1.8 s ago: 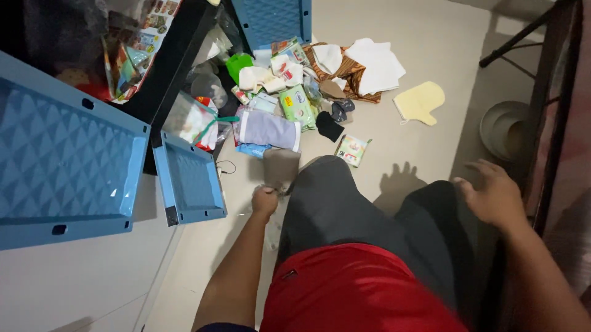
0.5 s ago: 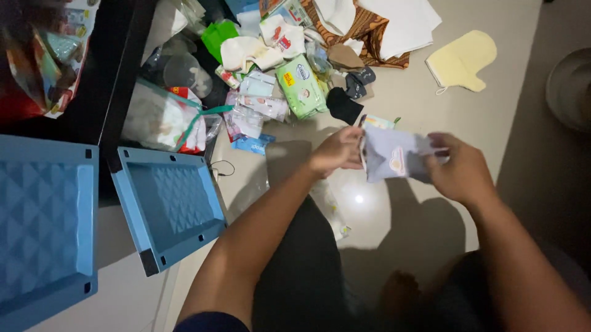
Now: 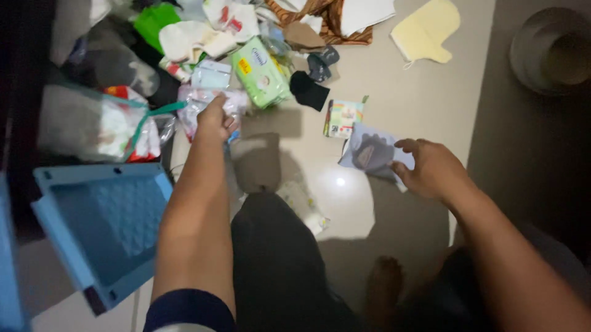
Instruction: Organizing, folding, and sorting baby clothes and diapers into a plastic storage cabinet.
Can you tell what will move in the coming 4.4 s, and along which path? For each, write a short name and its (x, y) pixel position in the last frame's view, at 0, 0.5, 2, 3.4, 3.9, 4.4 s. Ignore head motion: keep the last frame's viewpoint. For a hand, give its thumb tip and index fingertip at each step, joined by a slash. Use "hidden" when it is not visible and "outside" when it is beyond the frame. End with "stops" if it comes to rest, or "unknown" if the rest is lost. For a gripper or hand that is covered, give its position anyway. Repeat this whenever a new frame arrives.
lavender folded cloth: (375, 155) (414, 184) stops
clear packet with pink baby item: (214, 107) (243, 104) (317, 125) (32, 122) (121, 196) (107, 289)
flat white-backed packet: (212, 75) hidden (205, 95) (86, 92) (113, 183) (108, 248)
left hand: (225, 99)/(225, 105) (240, 102)/(242, 101) (244, 110)/(232, 110) (108, 134)/(110, 114) (147, 196)/(152, 190) (136, 265)/(117, 256)
right hand: (393, 166)/(400, 146) (370, 152)/(376, 124) (343, 124)/(340, 123) (116, 107)/(118, 110) (149, 195)/(164, 176) outside

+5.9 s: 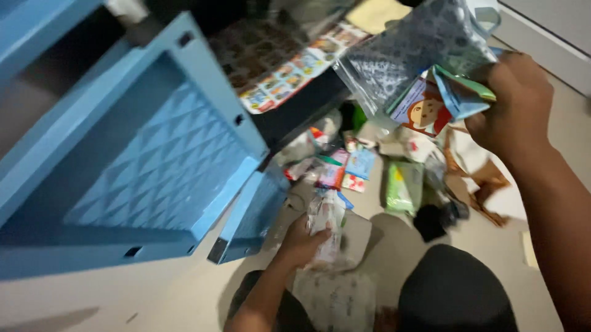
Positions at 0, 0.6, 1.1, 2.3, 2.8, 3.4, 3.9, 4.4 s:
clear packet with pink baby item: (323, 226) (444, 289) (413, 289) (422, 279) stops
flat white-backed packet: hidden (471, 293) (413, 271) stops
patterned plastic pouch with colorful booklets: (425, 74) outside (590, 315) (501, 306) stops
white folded cloth: (503, 189) (503, 189) (503, 189) (503, 189) (503, 189) (503, 180) (534, 179) (551, 248)
small white baby cap: (466, 149) (466, 149) (466, 149) (466, 149) (456, 151) (543, 164) hidden hidden
left hand: (330, 232)/(326, 219) (444, 290)/(447, 276) (407, 273)/(399, 253) (425, 244)/(407, 212) (422, 249)/(403, 218) (420, 248)/(402, 217) (419, 248)/(401, 216) (409, 242)/(401, 219)
right hand: (469, 97)/(479, 90) outside outside (500, 206)/(506, 189) (465, 179)/(463, 160) (533, 179)/(544, 174) (546, 188)/(551, 188) outside

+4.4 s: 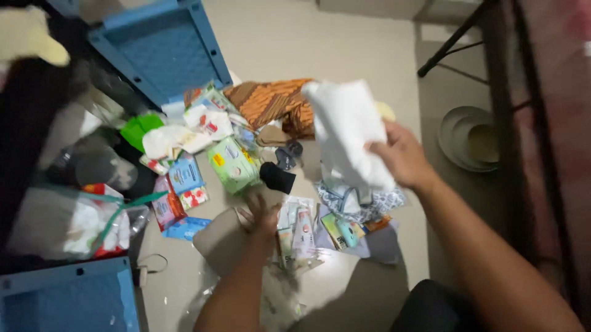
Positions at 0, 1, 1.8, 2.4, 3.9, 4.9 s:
white folded cloth: (349, 134) (309, 269) (419, 248) (451, 279) outside hidden
left hand: (282, 207)/(264, 195) (324, 310)/(324, 279) (402, 274)/(441, 257) (456, 317)/(463, 293) outside (279, 219)/(269, 211)
right hand: (367, 148)/(361, 133) (336, 313)/(335, 262) outside outside outside (364, 181)/(369, 172)

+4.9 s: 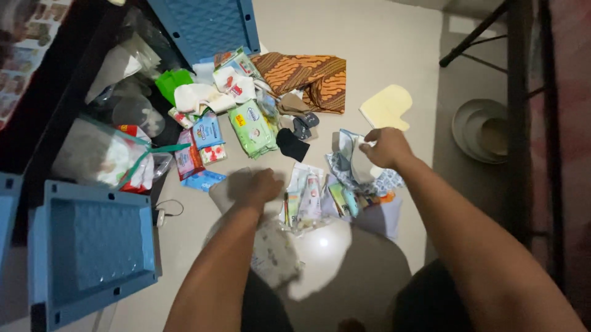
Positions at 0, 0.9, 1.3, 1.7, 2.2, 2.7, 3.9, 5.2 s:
orange-brown batik cloth: (305, 78) (300, 66) (367, 13) (396, 115) (340, 202) (460, 218) hidden hidden
white and orange box bundle: hidden hidden (278, 80) (278, 80) (278, 80) (278, 80) (278, 80) (317, 65)
left hand: (280, 180)/(271, 173) (273, 184)/(266, 162) (275, 182)/(278, 167) (304, 171)/(298, 172) (301, 189)/(324, 165) (385, 169)/(407, 149) (282, 179)/(278, 179) (291, 168)/(260, 155)
right hand: (363, 146)/(369, 138) (331, 73)/(330, 71) (394, 16)/outside (422, 94)/(435, 88) (391, 214)/(396, 204) (527, 219)/(498, 186) (533, 114)/(548, 102) (332, 63)/(331, 66)

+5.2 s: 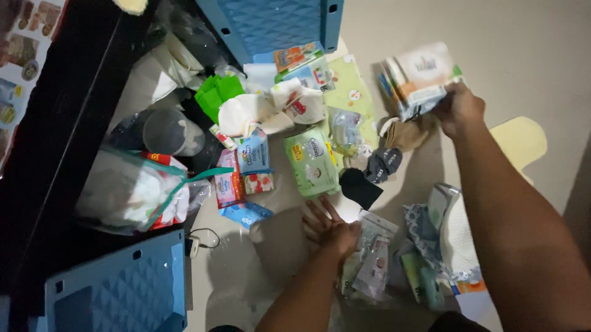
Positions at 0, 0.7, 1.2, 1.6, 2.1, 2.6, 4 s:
white and orange box bundle: (420, 80) (428, 91) stops
small blue-green printed packs: (303, 66) (342, 58) (478, 68) stops
light green cartoon-print cloth: (349, 88) (349, 88) (349, 88) (350, 82) outside hidden hidden
left hand: (358, 224)/(319, 198) (357, 225)/(319, 199) (356, 225)/(318, 200) (357, 221)/(318, 197) (362, 222)/(325, 200) (337, 241)/(336, 229) outside/(344, 330)
right hand: (449, 86)/(443, 86) (364, 57)/(370, 52) (357, 95)/(372, 76) (356, 103)/(351, 91) outside unknown

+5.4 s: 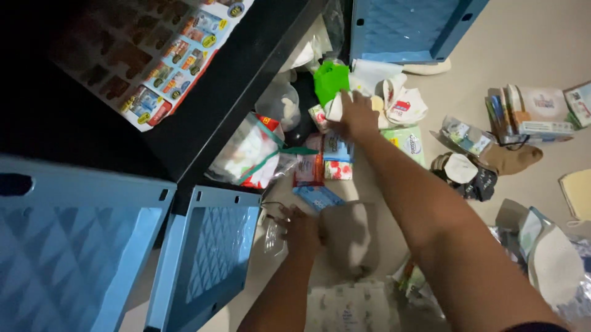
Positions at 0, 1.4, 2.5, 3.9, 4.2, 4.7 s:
cream baby garment: (356, 111) (416, 104) stops
bright green bag: (331, 80) (379, 147) (375, 115) hidden hidden hidden
daisy-print plastic bag: hidden (338, 77) (321, 96) (339, 82) (354, 100) (371, 157)
left hand: (319, 236)/(291, 205) (309, 231)/(291, 205) (311, 225)/(292, 206) (314, 242)/(293, 208) (309, 231)/(290, 208) (328, 232)/(293, 206)
right hand: (325, 127)/(344, 86) (358, 125)/(363, 100) (316, 94)/(325, 72) (337, 63)/(341, 53) (349, 105)/(353, 96) (375, 141)/(370, 137)

